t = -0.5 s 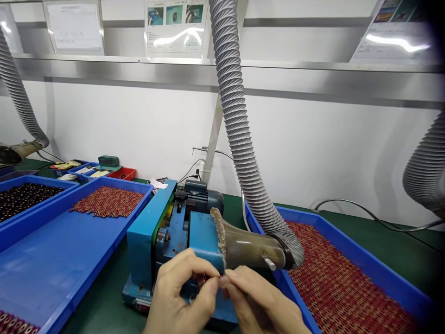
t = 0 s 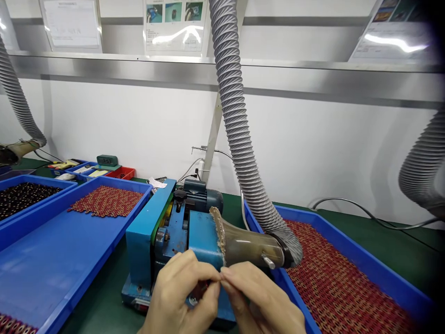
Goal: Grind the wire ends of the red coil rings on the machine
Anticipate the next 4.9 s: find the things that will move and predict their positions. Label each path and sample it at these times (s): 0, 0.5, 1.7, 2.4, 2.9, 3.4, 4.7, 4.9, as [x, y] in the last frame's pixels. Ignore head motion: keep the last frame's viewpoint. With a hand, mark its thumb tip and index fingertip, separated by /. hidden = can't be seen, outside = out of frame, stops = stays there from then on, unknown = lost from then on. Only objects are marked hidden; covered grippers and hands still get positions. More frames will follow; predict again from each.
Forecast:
red coil ring: hidden hidden hidden hidden hidden [218, 279] [213, 265] [210, 272]
left hand: [208, 272]/[218, 287] [207, 270]/[218, 285] [212, 274]/[223, 284] [209, 272]/[222, 287] [207, 271]/[220, 285] [207, 273]/[220, 290] [213, 257]/[213, 268] [210, 256]/[211, 265]
right hand: [223, 280]/[218, 280] [222, 278]/[216, 280] [229, 267]/[221, 288] [228, 274]/[221, 287] [224, 272]/[217, 279] [223, 282]/[220, 286] [210, 269]/[213, 263] [210, 270]/[210, 263]

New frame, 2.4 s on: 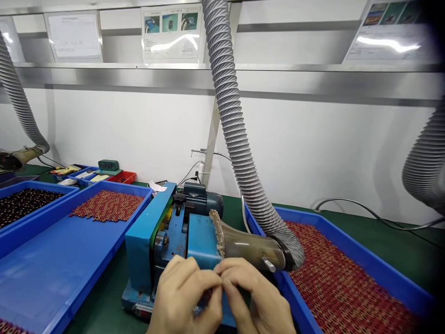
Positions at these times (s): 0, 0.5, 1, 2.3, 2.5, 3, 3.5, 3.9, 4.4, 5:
red coil ring: hidden hidden [215, 283] [210, 268] [207, 276] [197, 274] [206, 271] [198, 274] [208, 268] [197, 276]
left hand: [206, 276]/[219, 290] [205, 274]/[217, 288] [205, 277]/[217, 293] [208, 259]/[209, 271] [207, 258]/[208, 268] [198, 257]/[199, 268] [203, 290]/[212, 271] [188, 244]/[188, 259] [205, 271]/[209, 271] [202, 264]/[205, 268]
right hand: [225, 277]/[218, 290] [222, 276]/[214, 282] [220, 286]/[216, 289] [206, 272]/[210, 266] [206, 273]/[207, 266] [199, 272]/[199, 266] [210, 268]/[209, 260] [202, 272]/[201, 263] [213, 262]/[209, 254] [199, 270]/[205, 272]

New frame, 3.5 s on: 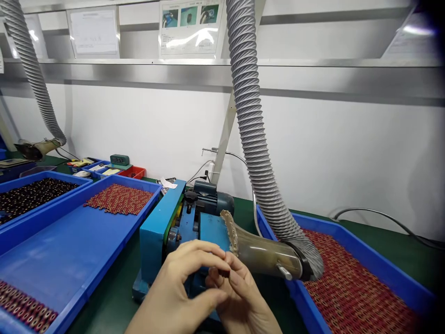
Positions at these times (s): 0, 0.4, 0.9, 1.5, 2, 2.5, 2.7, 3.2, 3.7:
red coil ring: [224, 272] [217, 274] [226, 269] [214, 276] [214, 275] [215, 274] [210, 276] [222, 269] [215, 270]
left hand: [219, 290]/[231, 273] [206, 243]/[205, 258] [222, 272]/[228, 273] [220, 264]/[224, 269] [211, 261]/[214, 259] [194, 245]/[196, 245] [221, 288]/[229, 276] [205, 250]/[210, 247] [206, 249]/[206, 253]
right hand: [229, 269]/[227, 261] [222, 272]/[219, 264] [233, 263]/[226, 254] [218, 270]/[222, 273] [218, 268]/[224, 272] [216, 271]/[220, 260] [211, 271]/[219, 249] [225, 270]/[228, 265] [216, 272]/[220, 266]

